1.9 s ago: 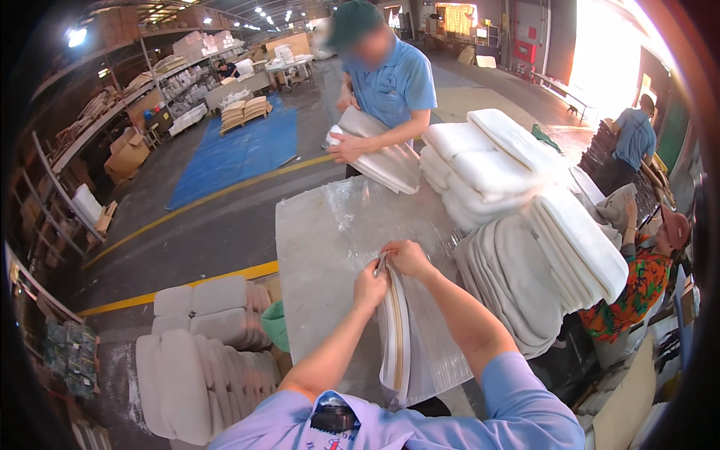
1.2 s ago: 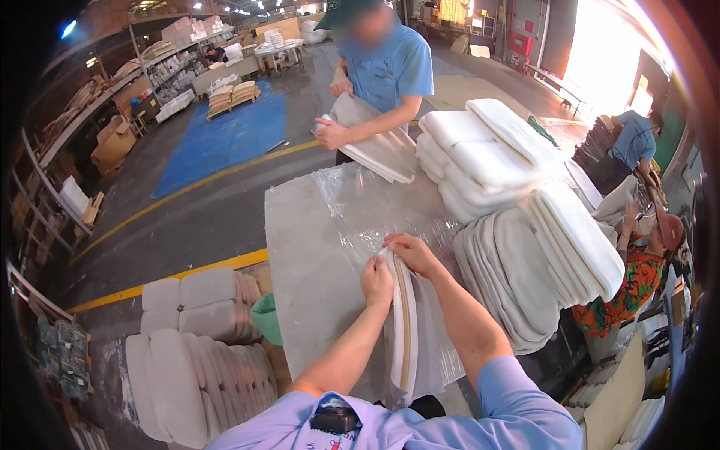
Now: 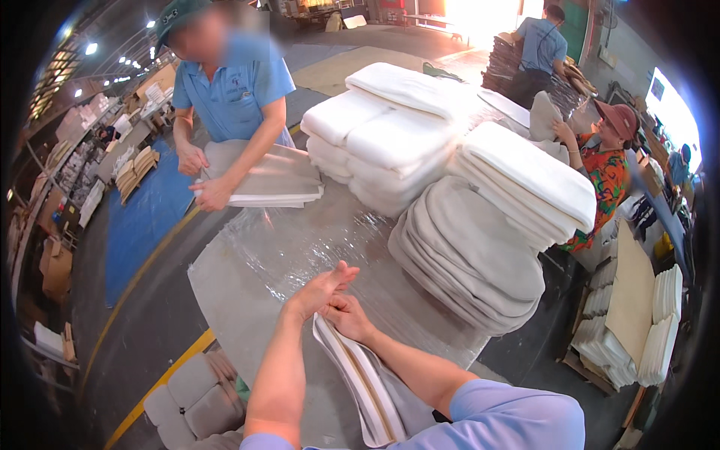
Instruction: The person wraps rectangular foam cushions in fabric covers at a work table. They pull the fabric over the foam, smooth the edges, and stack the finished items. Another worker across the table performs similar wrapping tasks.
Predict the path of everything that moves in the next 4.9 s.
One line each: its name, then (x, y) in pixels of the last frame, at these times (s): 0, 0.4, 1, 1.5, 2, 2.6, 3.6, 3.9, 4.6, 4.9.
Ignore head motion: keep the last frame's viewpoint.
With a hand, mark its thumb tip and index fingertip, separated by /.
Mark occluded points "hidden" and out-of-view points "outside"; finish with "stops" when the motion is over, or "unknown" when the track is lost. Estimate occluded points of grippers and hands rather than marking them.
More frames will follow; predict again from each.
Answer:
foam cushion in grey fabric cover: (369, 382) (368, 369) (385, 358) (403, 359) (372, 378) (398, 422) (405, 408) (403, 405) (402, 398) (401, 391)
left hand: (344, 258)/(355, 270) (299, 273)/(326, 268) (345, 302)/(350, 289) (358, 399)/(363, 397) (294, 424)/(274, 404) outside/(329, 445) (389, 397)/(375, 370) (374, 400)/(362, 394) (364, 379)/(356, 383) (364, 378)/(354, 378)
right hand: (319, 306)/(316, 308) (327, 295)/(323, 298) (361, 282)/(355, 288) (444, 270)/(428, 281) (484, 298)/(471, 323) (474, 353)/(473, 370) (424, 360)/(423, 358) (410, 361)/(412, 359) (405, 350)/(402, 351) (402, 348)/(400, 355)

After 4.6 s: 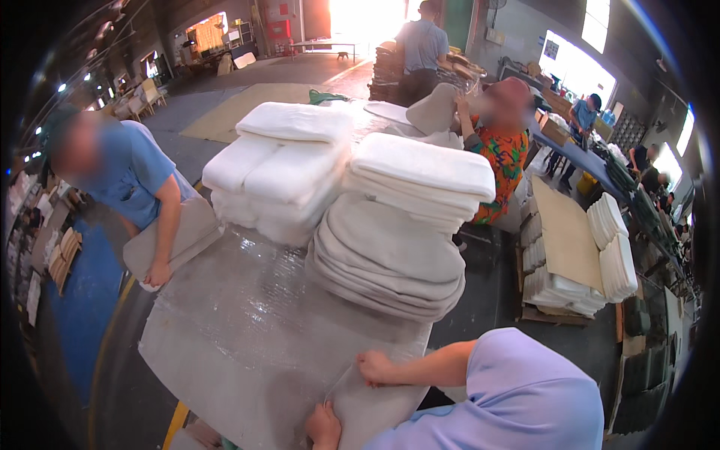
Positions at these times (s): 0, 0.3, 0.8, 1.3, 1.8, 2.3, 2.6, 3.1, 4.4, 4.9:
left hand: (331, 401)/(327, 407) (331, 400)/(322, 404) (320, 429)/(314, 433) (311, 421)/(312, 430) (317, 420)/(314, 428) (347, 396)/(331, 396) (342, 391)/(336, 397) (330, 418)/(321, 423) (313, 424)/(311, 430) (299, 438)/(287, 435)
right hand: (355, 363)/(353, 364) (352, 361)/(353, 369) (355, 361)/(350, 365) (354, 358)/(352, 364) (352, 358)/(355, 368) (352, 357)/(353, 367) (354, 362)/(357, 372) (351, 358)/(353, 367) (356, 362)/(357, 370) (365, 358)/(360, 339)

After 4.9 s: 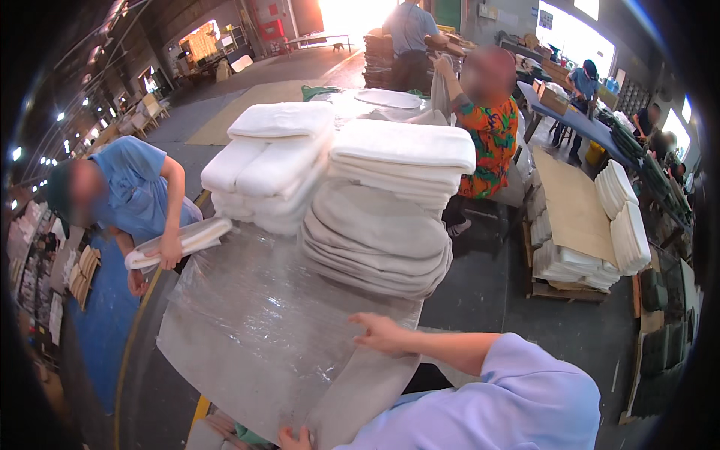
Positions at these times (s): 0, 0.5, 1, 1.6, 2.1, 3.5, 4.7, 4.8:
foam cushion in grey fabric cover: (362, 388) (325, 359) (281, 399) (350, 390) (367, 397) (375, 402) (379, 403) (373, 399)
left hand: (296, 417)/(287, 415) (303, 426)/(289, 419) (263, 432)/(285, 421) (328, 397)/(331, 403) (327, 394)/(324, 399) (321, 448)/outside (310, 436)/(319, 440) (312, 429)/(312, 431)
right hand: (354, 337)/(351, 319) (354, 293)/(348, 278) (364, 393)/(332, 365) (367, 410)/(339, 406) (341, 376)/(333, 369) (387, 345)/(407, 349) (377, 339)/(398, 340) (373, 345)/(394, 338)

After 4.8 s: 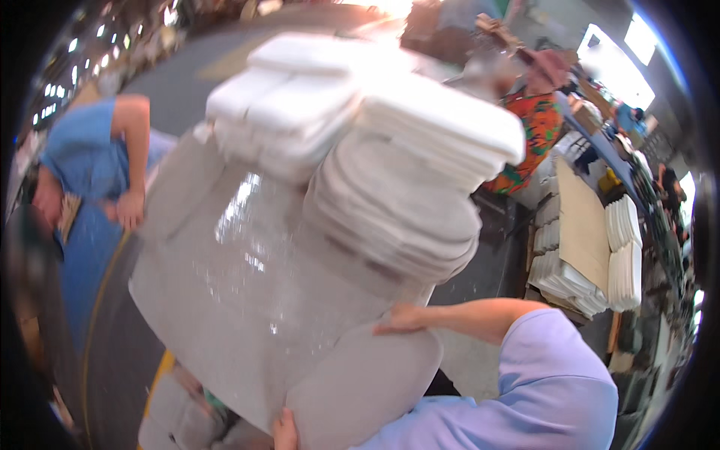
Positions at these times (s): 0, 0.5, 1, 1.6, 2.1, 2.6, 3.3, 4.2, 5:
foam cushion in grey fabric cover: (360, 382) (301, 335) (313, 348) (316, 338) (321, 333) (318, 334) (315, 343) (327, 331) (302, 313)
left hand: (288, 406)/(286, 405) (168, 311)/(184, 311) (215, 266)/(239, 261) (254, 282)/(239, 268) (241, 265)/(245, 273) (229, 247)/(233, 260) (268, 220)/(293, 219) (300, 283)/(323, 284) (249, 248)/(279, 260)
right hand: (373, 324)/(393, 319) (388, 353)/(394, 331) (368, 398)/(371, 387) (266, 273)/(254, 260) (250, 256)/(250, 252) (246, 265)/(241, 264) (254, 277)/(253, 283) (287, 280)/(290, 287) (280, 283)/(281, 289)

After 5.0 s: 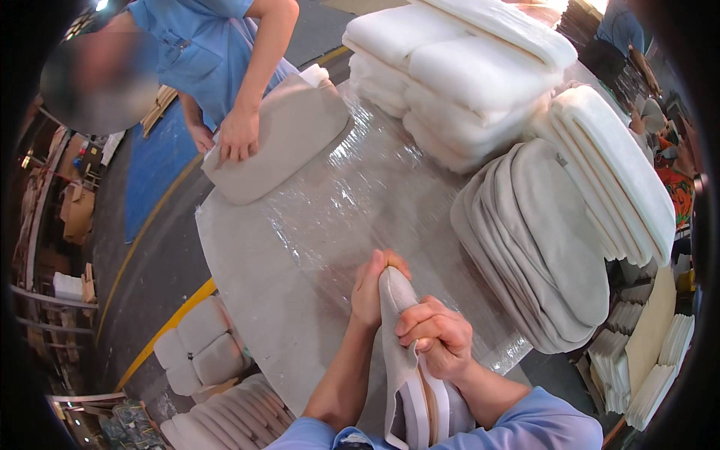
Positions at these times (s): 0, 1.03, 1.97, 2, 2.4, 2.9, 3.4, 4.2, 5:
foam cushion in grey fabric cover: (416, 371) (376, 389) (417, 380) (425, 380) (436, 378) (433, 380) (437, 388) (429, 400) (431, 377)
left hand: (371, 249)/(404, 275) (254, 391)/(266, 373) (432, 340)/(425, 301) (444, 326)/(440, 289) (465, 267)/(464, 267) (463, 271)/(459, 270) (460, 279)/(456, 276) (456, 331)/(449, 303) (487, 307)/(475, 298)
right hand: (411, 341)/(406, 342) (489, 366)/(478, 350) (459, 317)/(473, 280) (470, 310)/(477, 280) (489, 294)/(489, 283) (481, 291)/(484, 288) (475, 288)/(477, 270) (458, 320)/(457, 300) (494, 295)/(489, 278)

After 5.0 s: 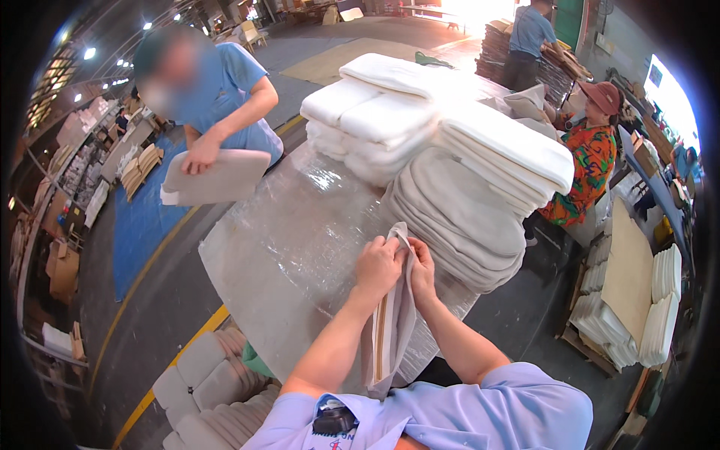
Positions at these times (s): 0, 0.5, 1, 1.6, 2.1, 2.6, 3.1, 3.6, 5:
foam cushion in grey fabric cover: (388, 315) (380, 308) (385, 307) (406, 298) (413, 311) (411, 316) (399, 314) (394, 305) (381, 300)
left hand: (407, 248)/(399, 246) (332, 238)/(342, 242) (347, 326)/(355, 328) (290, 395)/(290, 386) (245, 354)/(245, 351) (285, 349)/(286, 345) (247, 356)/(232, 342) (391, 350)/(374, 321) (357, 223)/(354, 215)
right hand: (415, 245)/(410, 236) (407, 245)/(403, 236) (384, 239)/(396, 214) (392, 242)/(390, 215) (397, 238)/(393, 214) (402, 243)/(397, 217) (385, 246)/(412, 208) (406, 238)/(411, 223) (368, 233)/(363, 228)

